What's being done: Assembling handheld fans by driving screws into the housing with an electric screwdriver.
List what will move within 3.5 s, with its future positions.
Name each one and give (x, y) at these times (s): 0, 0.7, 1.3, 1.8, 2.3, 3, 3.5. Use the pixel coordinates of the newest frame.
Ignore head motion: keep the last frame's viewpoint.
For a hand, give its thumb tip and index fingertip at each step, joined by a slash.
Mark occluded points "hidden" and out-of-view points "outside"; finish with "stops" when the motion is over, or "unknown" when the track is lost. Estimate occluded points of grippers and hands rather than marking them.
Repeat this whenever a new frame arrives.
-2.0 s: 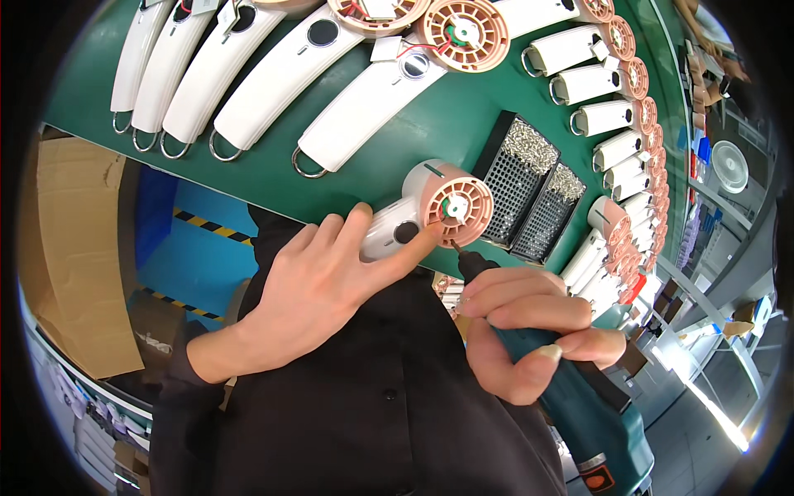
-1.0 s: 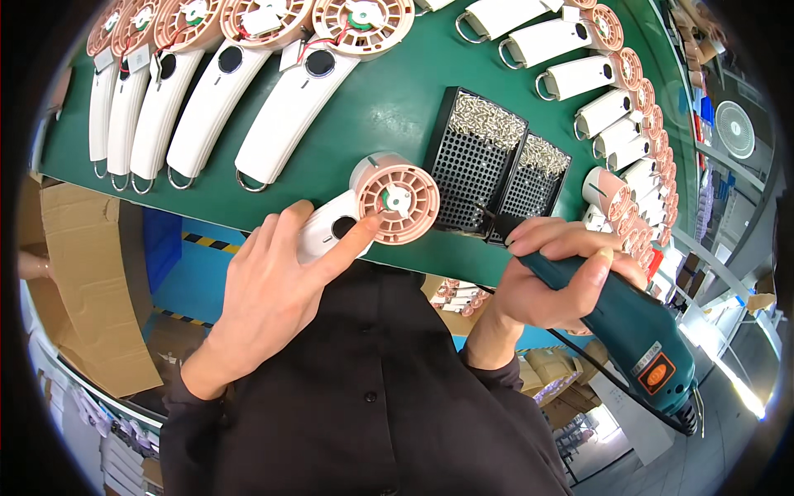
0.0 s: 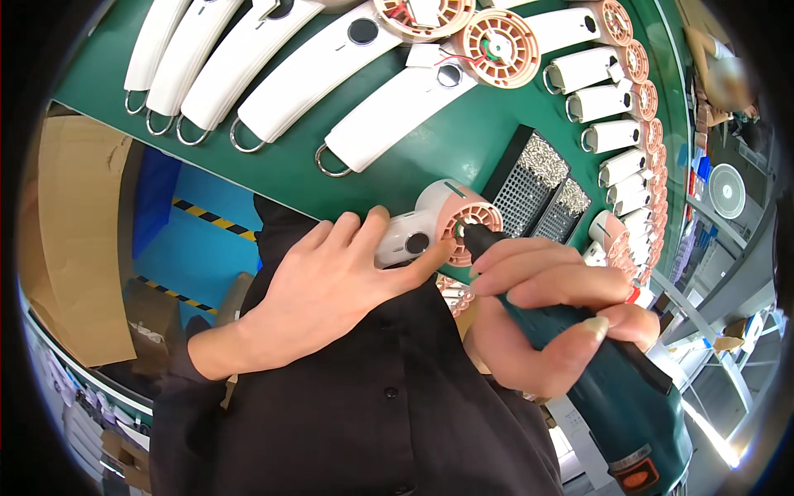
teal electric screwdriver: (583, 366) (634, 366) (614, 325) (616, 323) (612, 378) (621, 346) (610, 340)
left hand: (376, 264)/(439, 237) (365, 260)/(441, 238) (360, 253)/(428, 220) (361, 255)/(429, 221) (368, 255)/(442, 227) (369, 255)/(447, 222) (381, 255)/(393, 206)
right hand: (590, 341)/(616, 303) (655, 363)/(672, 342) (627, 297)/(628, 296) (626, 293)/(623, 293) (635, 400)/(654, 371) (625, 315)/(637, 286) (592, 292)/(610, 277)

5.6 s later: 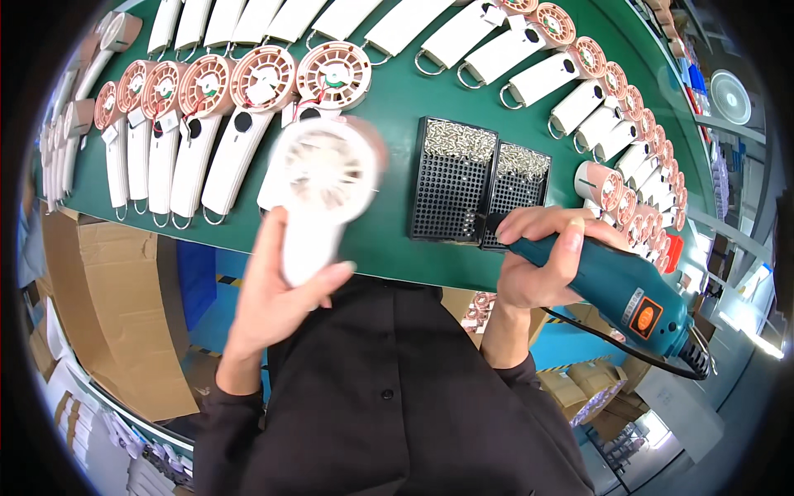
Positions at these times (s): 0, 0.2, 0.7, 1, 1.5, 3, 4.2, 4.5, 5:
teal electric screwdriver: (595, 275) (598, 277) (608, 281) (609, 281) (581, 360) (604, 299) (574, 347) (512, 335) (485, 353)
white and pink handheld fan: (316, 211) (391, 203) (434, 206) (409, 182) (410, 165) (388, 197) (380, 225) stops
left hand: (326, 265)/(300, 208) (399, 248)/(375, 208) (434, 248)/(416, 208) (414, 232)/(398, 194) (418, 210)/(407, 165) (356, 245)/(356, 193) (342, 262)/(389, 223) stops
right hand: (574, 225)/(589, 221) (577, 224)/(588, 221) (581, 231)/(591, 228) (587, 229)/(596, 229) (601, 357)/(614, 322) (604, 261)/(617, 251) (616, 362)/(631, 303) (519, 325)/(538, 268) (445, 323)/(481, 286)

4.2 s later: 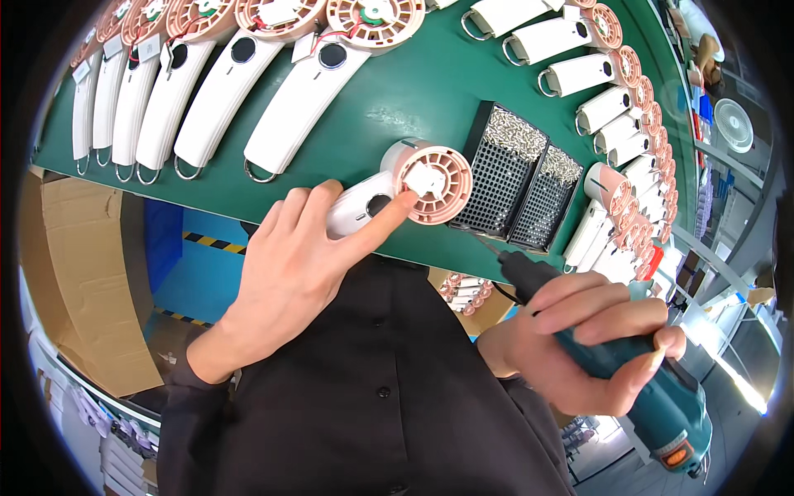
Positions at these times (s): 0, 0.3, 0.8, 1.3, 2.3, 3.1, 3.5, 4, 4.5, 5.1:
teal electric screwdriver: (614, 360) (587, 355) (561, 374) (624, 313) (621, 353) (564, 324) (620, 373) (626, 315) (625, 305) (620, 359)
white and pink handheld fan: (391, 196) (384, 196) (384, 196) (392, 193) (394, 200) (381, 202) (390, 202) (398, 202) (406, 202) (390, 202)
left hand: (339, 233)/(405, 196) (344, 237)/(404, 197) (341, 239)/(406, 198) (341, 233)/(400, 179) (337, 233)/(409, 200) (349, 242)/(407, 203) (340, 237)/(407, 202) (330, 239)/(391, 217) (333, 235)/(394, 205) (332, 240)/(407, 208)
right hand: (649, 376)/(674, 327) (594, 345)/(625, 290) (515, 338)/(556, 298) (633, 272)/(644, 266) (658, 383)/(684, 323) (542, 250)/(556, 216) (654, 401)/(692, 341) (640, 288)/(648, 280) (628, 270)/(632, 269) (656, 380)/(676, 337)

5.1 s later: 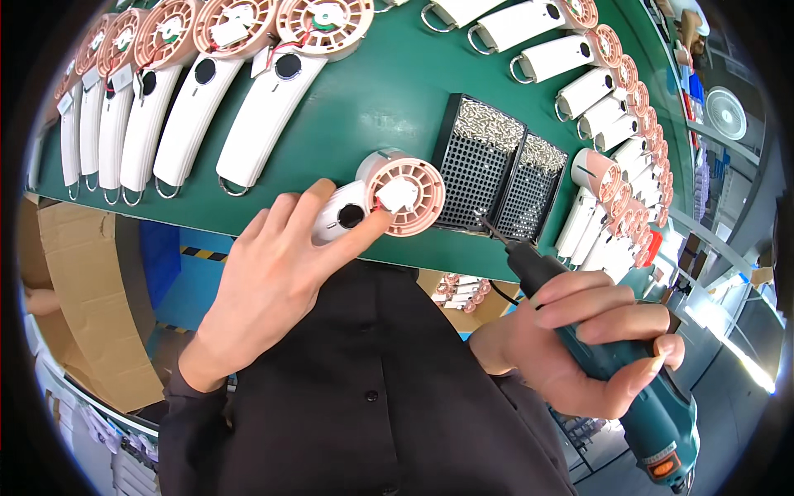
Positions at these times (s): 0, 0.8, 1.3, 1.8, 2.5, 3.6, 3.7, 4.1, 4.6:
teal electric screwdriver: (610, 360) (604, 319) (616, 390) (606, 372) (626, 332) (616, 295) (621, 309) (616, 323) (633, 276)
white and pink handheld fan: (360, 206) (365, 204) (360, 191) (352, 88) (362, 105) stops
left hand: (312, 247)/(383, 210) (328, 250)/(351, 191) (348, 232)/(338, 176) (359, 140)/(368, 93) unknown
right hand: (652, 382)/(673, 335) (564, 248)/(595, 231) (635, 406)/(665, 361) (614, 360)/(631, 323) (635, 310)/(645, 291) (624, 265)/(626, 252) (628, 278)/(631, 263) (625, 282)/(637, 273) (640, 230)/(641, 220)

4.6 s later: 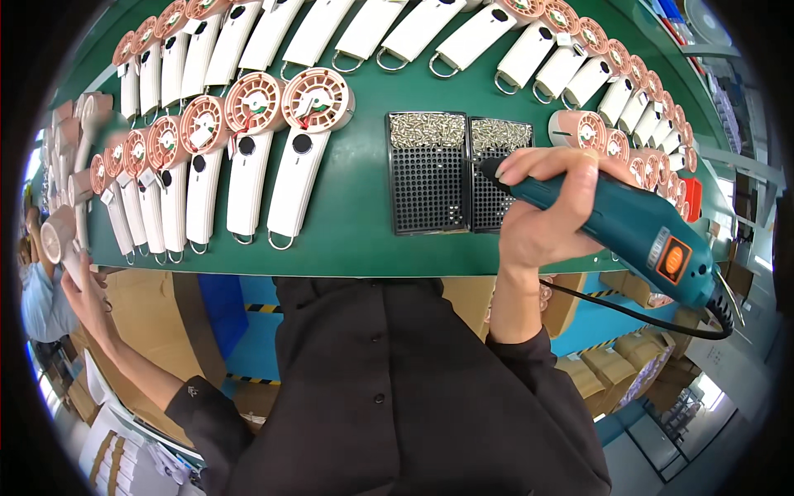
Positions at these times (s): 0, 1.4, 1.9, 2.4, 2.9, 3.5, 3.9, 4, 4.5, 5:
teal electric screwdriver: (610, 221) (599, 223) (587, 200) (559, 318) (598, 264) (587, 319) (466, 378) (464, 375) (452, 371) (528, 372)
white and pink handheld fan: (67, 250) (378, 187) (383, 175) (385, 171) (384, 172) (384, 172) (388, 173) (390, 172) (390, 172) (384, 183)
left hand: (86, 254)/(86, 259) (388, 243)/(370, 186) (394, 234)/(376, 173) (398, 234)/(378, 171) (396, 234)/(377, 172) (396, 233)/(377, 171) (397, 230)/(382, 172) (396, 231)/(382, 172) (398, 231)/(384, 172) (394, 243)/(383, 190)
right hand: (590, 162)/(599, 151) (583, 165)/(600, 154) (553, 142)/(574, 139) (586, 293)/(596, 252) (590, 219)/(605, 212) (614, 305)/(622, 273) (480, 401)/(498, 354) (478, 396)/(492, 349) (430, 368)/(461, 339) (553, 389)/(587, 347)

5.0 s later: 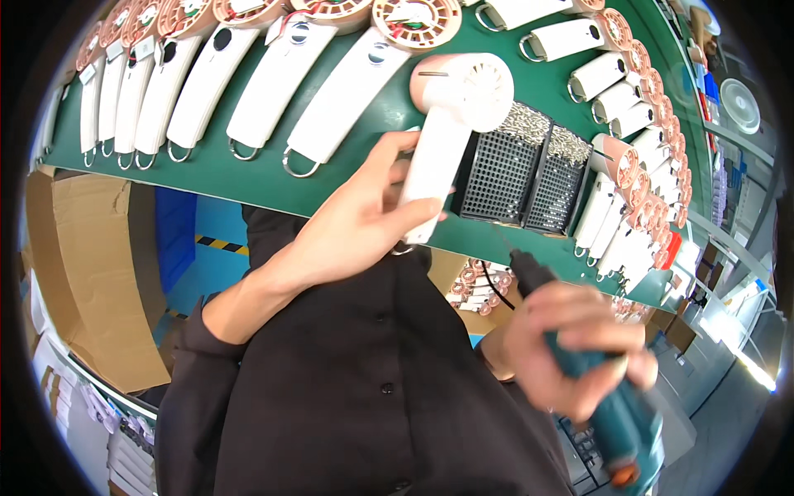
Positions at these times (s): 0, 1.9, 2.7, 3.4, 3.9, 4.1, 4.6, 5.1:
teal electric screwdriver: (589, 370) (600, 307) (594, 356) (618, 309) (626, 339) (618, 323) (555, 264) (585, 326)
white and pink handheld fan: (444, 139) (411, 189) (407, 187) (404, 181) (409, 197) stops
left hand: (436, 207)/(433, 146) (362, 234)/(432, 196) (360, 234)/(428, 192) (356, 226)/(424, 176) (359, 234)/(425, 196) (356, 235)/(424, 197) (363, 242)/(420, 206) (369, 236)/(427, 200)
right hand: (612, 386)/(645, 352) (632, 309)/(651, 251) (611, 375)/(647, 331) (622, 265)/(633, 262) (662, 351)/(676, 314) (670, 368)/(691, 287) (579, 247)/(594, 178) (624, 358)/(648, 280)

